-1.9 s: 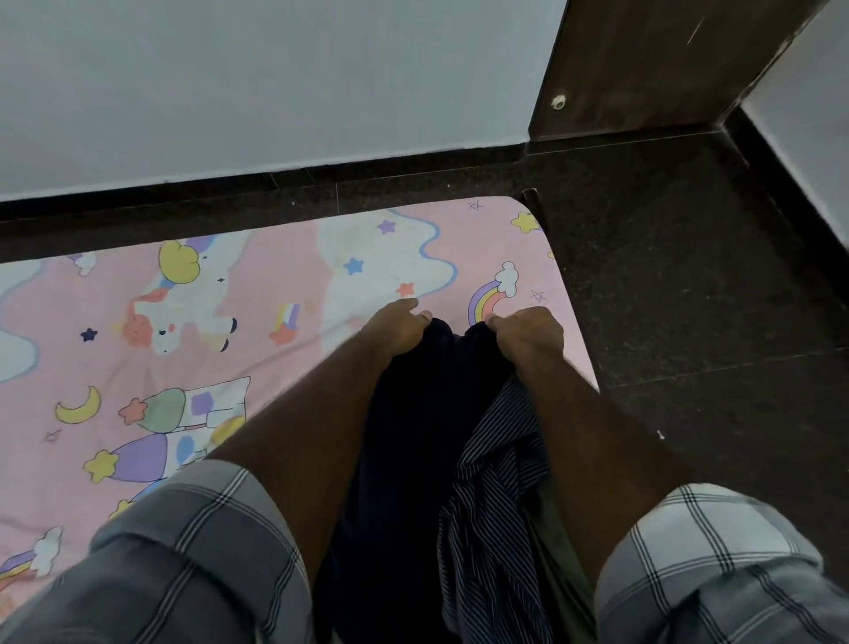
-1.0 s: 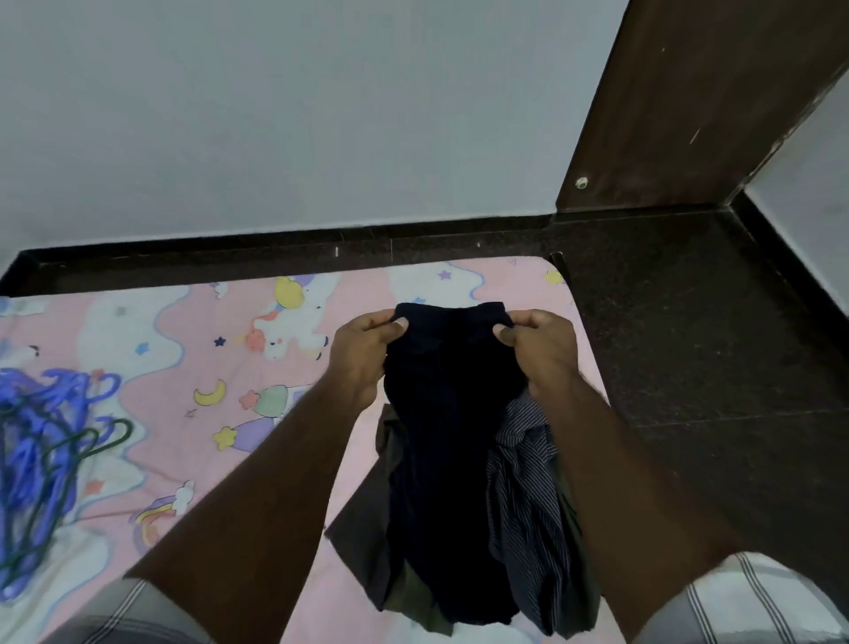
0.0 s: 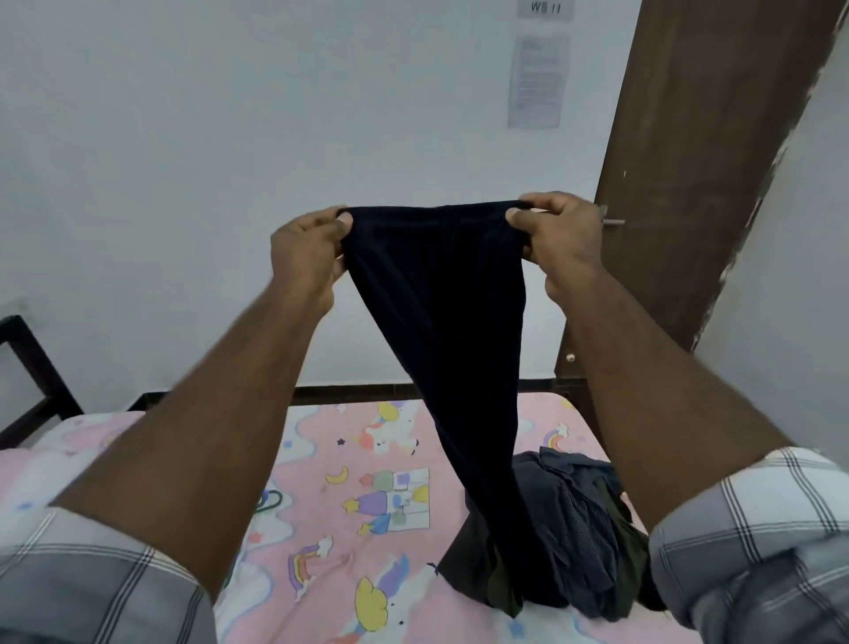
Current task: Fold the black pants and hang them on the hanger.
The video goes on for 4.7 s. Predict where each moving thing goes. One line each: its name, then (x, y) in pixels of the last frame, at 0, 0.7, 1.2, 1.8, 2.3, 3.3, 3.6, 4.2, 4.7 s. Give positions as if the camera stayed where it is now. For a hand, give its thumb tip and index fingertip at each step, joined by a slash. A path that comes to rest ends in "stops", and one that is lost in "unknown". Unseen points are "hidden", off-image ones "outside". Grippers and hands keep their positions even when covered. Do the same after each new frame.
black pants: (464, 359) (362, 313) (332, 287) (298, 276) (245, 319) (238, 289) (242, 303) (249, 319) (248, 311)
left hand: (352, 227)/(351, 218) (207, 136)/(207, 125) (183, 109)/(181, 99) (166, 131)/(171, 124) (148, 213)/(155, 205) (135, 152)/(122, 148) (153, 180)/(155, 172) (153, 183)/(168, 176) (148, 168)/(163, 161)
right hand: (507, 216)/(515, 205) (408, 141)/(416, 130) (386, 149)/(397, 131) (353, 144)/(357, 131) (307, 208)/(305, 189) (297, 156)/(296, 131) (308, 176)/(315, 169) (315, 190)/(314, 175) (310, 158)/(326, 160)

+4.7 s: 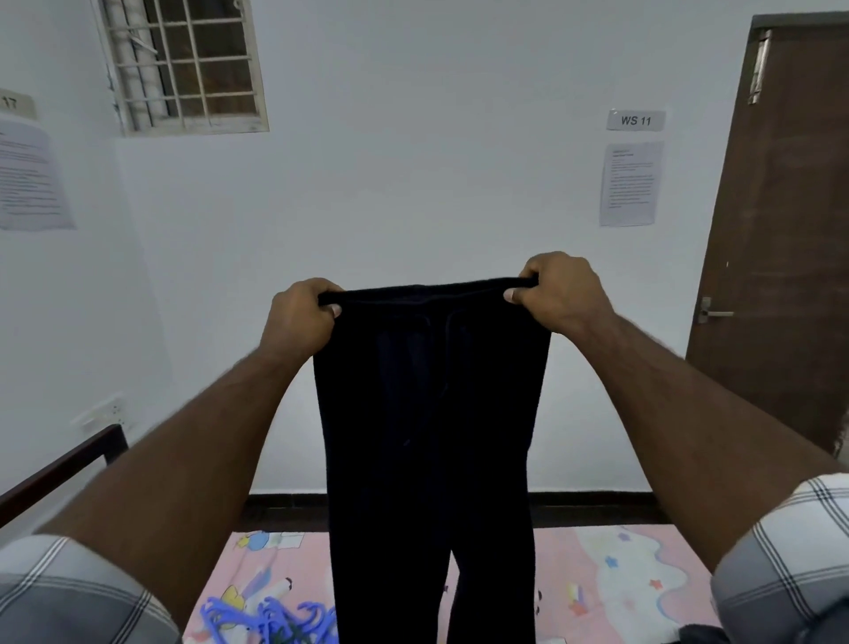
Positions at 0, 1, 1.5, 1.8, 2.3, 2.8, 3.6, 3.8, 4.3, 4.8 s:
black pants: (431, 471) (430, 487) (427, 475) (425, 490) (426, 493) (426, 492) (425, 482) (422, 478) (434, 478) (436, 480)
left hand: (328, 304)/(342, 296) (339, 336)/(326, 341) (355, 339)/(343, 345) (399, 343)/(388, 348) (408, 347)/(414, 338) (416, 339)/(419, 329) (412, 345)/(418, 328) (407, 340)/(416, 320) (386, 355)/(394, 317) (395, 355)/(392, 332)
right hand: (508, 289)/(523, 290) (501, 322)/(513, 323) (478, 337)/(490, 334) (443, 345)/(458, 342) (425, 343)/(436, 336) (443, 340)/(449, 328) (482, 339)/(484, 327) (484, 347)/(498, 341) (467, 367)/(467, 333) (464, 363)/(469, 330)

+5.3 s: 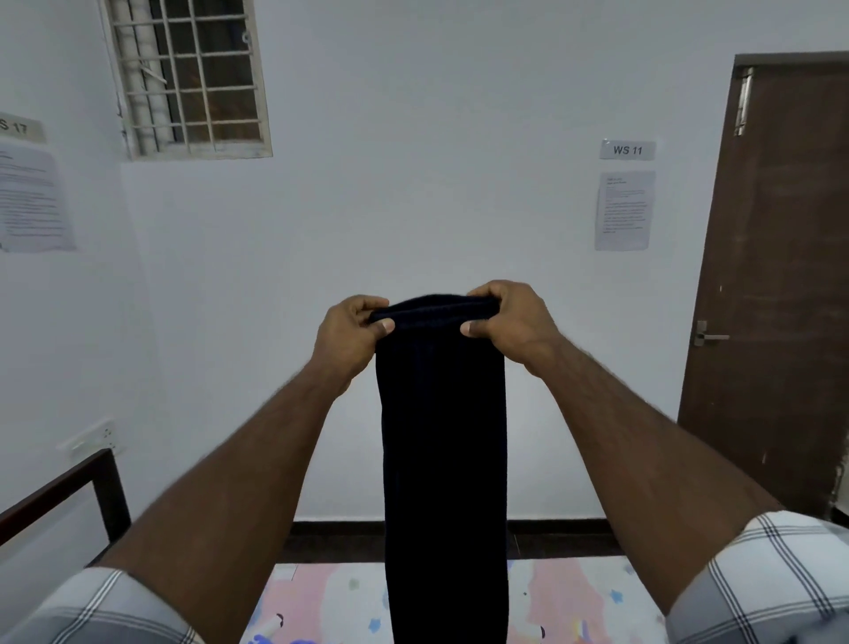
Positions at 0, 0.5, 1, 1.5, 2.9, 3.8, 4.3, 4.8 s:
black pants: (444, 478) (458, 484) (443, 510) (443, 548) (449, 563) outside outside outside
left hand: (390, 324)/(388, 307) (390, 293)/(389, 279) (381, 344)/(383, 329) (385, 387)/(384, 382) (404, 438)/(408, 433) outside outside outside
right hand: (464, 329)/(468, 303) (462, 308)/(468, 284) (456, 354)/(460, 329) (458, 402)/(464, 380) (463, 447)/(465, 434) outside outside outside

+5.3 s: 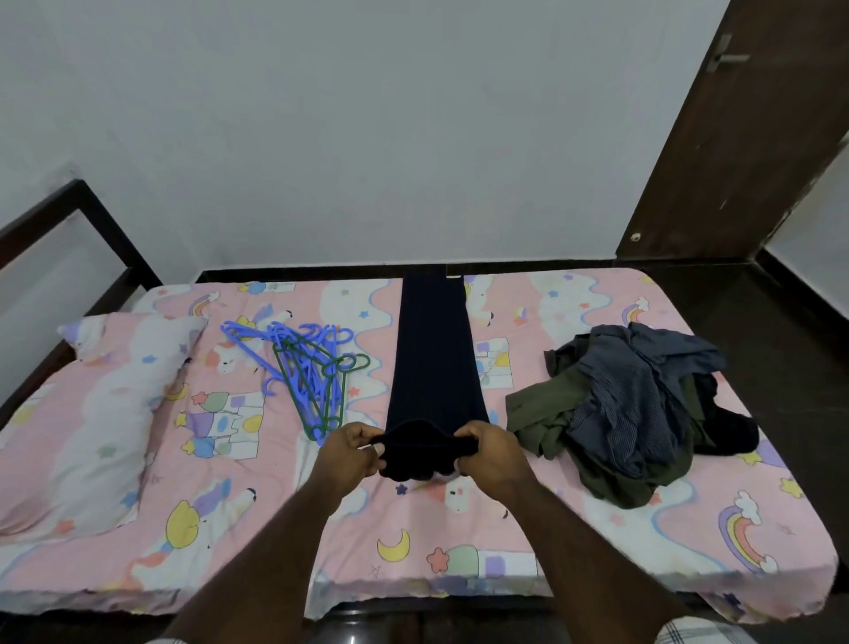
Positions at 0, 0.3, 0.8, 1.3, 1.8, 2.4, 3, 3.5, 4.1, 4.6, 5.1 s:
black pants: (435, 378) (430, 358) (429, 333) (433, 328) (436, 336) stops
left hand: (375, 451)/(381, 446) (385, 373)/(390, 371) (394, 294)/(397, 291) (392, 340)/(395, 336) (404, 388)/(403, 385) (403, 392)/(406, 391) (394, 385)/(398, 383) (394, 395)/(395, 395) (388, 399)/(392, 401) (397, 386)/(389, 395) (403, 391)/(399, 393)
right hand: (466, 466)/(457, 447) (453, 380)/(453, 362) (445, 294)/(450, 282) (462, 334)/(473, 327) (478, 381)/(490, 378) (482, 392)/(488, 389) (492, 395)/(489, 387) (489, 400)/(492, 398) (471, 385)/(475, 383) (474, 389)/(478, 396) (462, 386)/(468, 390)

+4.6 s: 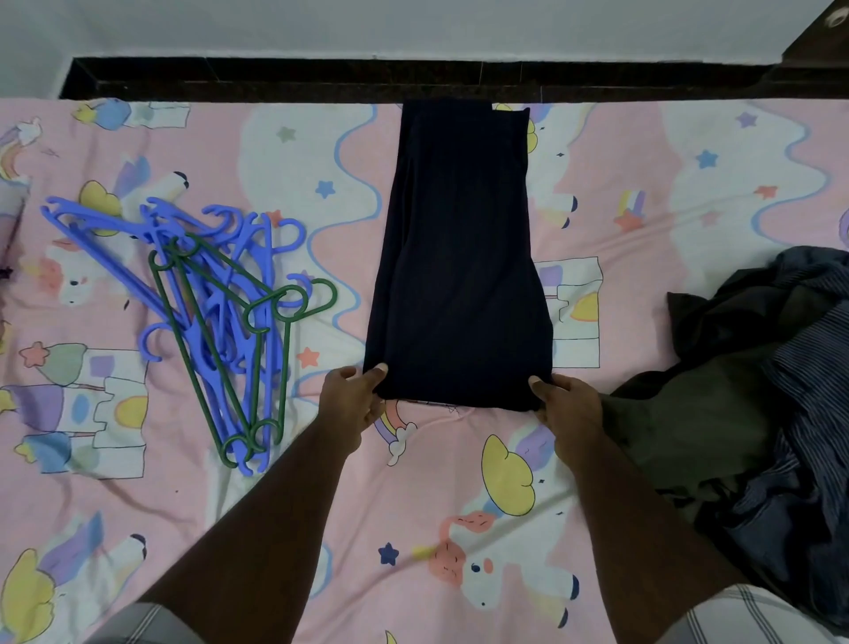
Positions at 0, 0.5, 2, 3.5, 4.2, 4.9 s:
black pants: (460, 263) (462, 264) (447, 434) (449, 373) (451, 380) (451, 380)
left hand: (385, 368)/(371, 375) (395, 379)/(390, 376) (363, 393)/(366, 388) (424, 210)/(406, 202) (383, 337)/(379, 340) (354, 551)/(364, 537)
right hand: (530, 378)/(534, 384) (509, 373)/(518, 372) (536, 388)/(538, 379) (498, 229)/(524, 211) (485, 343)/(496, 328) (436, 559)/(424, 544)

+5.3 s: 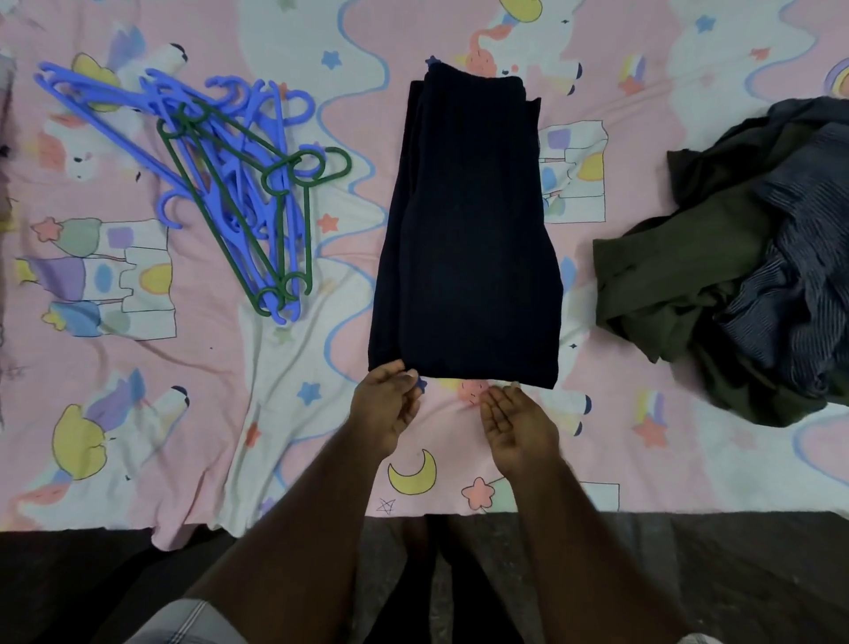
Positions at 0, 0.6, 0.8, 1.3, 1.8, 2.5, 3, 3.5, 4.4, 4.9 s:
green plastic hanger: (268, 197) (268, 197) (268, 197) (268, 197) (268, 197) (285, 180) (290, 188) (289, 206) (347, 140) (476, 95)
green plastic hanger: (232, 210) (232, 210) (232, 210) (232, 210) (232, 210) (232, 210) (254, 217) (237, 212) (180, 196) (203, 170)
bunch of blue plastic hangers: (220, 159) (220, 159) (220, 159) (220, 159) (220, 159) (220, 159) (227, 168) (226, 162) (211, 133) (211, 133)
left hand: (414, 375)/(411, 366) (387, 386)/(389, 377) (370, 381)/(383, 381) (313, 353)/(315, 347) (278, 289)/(272, 283) (269, 232)/(272, 237) (297, 268)/(300, 245) (285, 303)/(272, 267) (249, 195)/(256, 198) (358, 124)/(361, 125)
right hand: (507, 393)/(492, 388) (519, 384)/(513, 384) (535, 396)/(520, 392) (424, 335)/(418, 334) (318, 274)/(317, 281) (312, 244)/(307, 236) (316, 249)/(306, 241) (313, 264)/(305, 256) (409, 217)/(399, 202) (592, 112)/(573, 103)

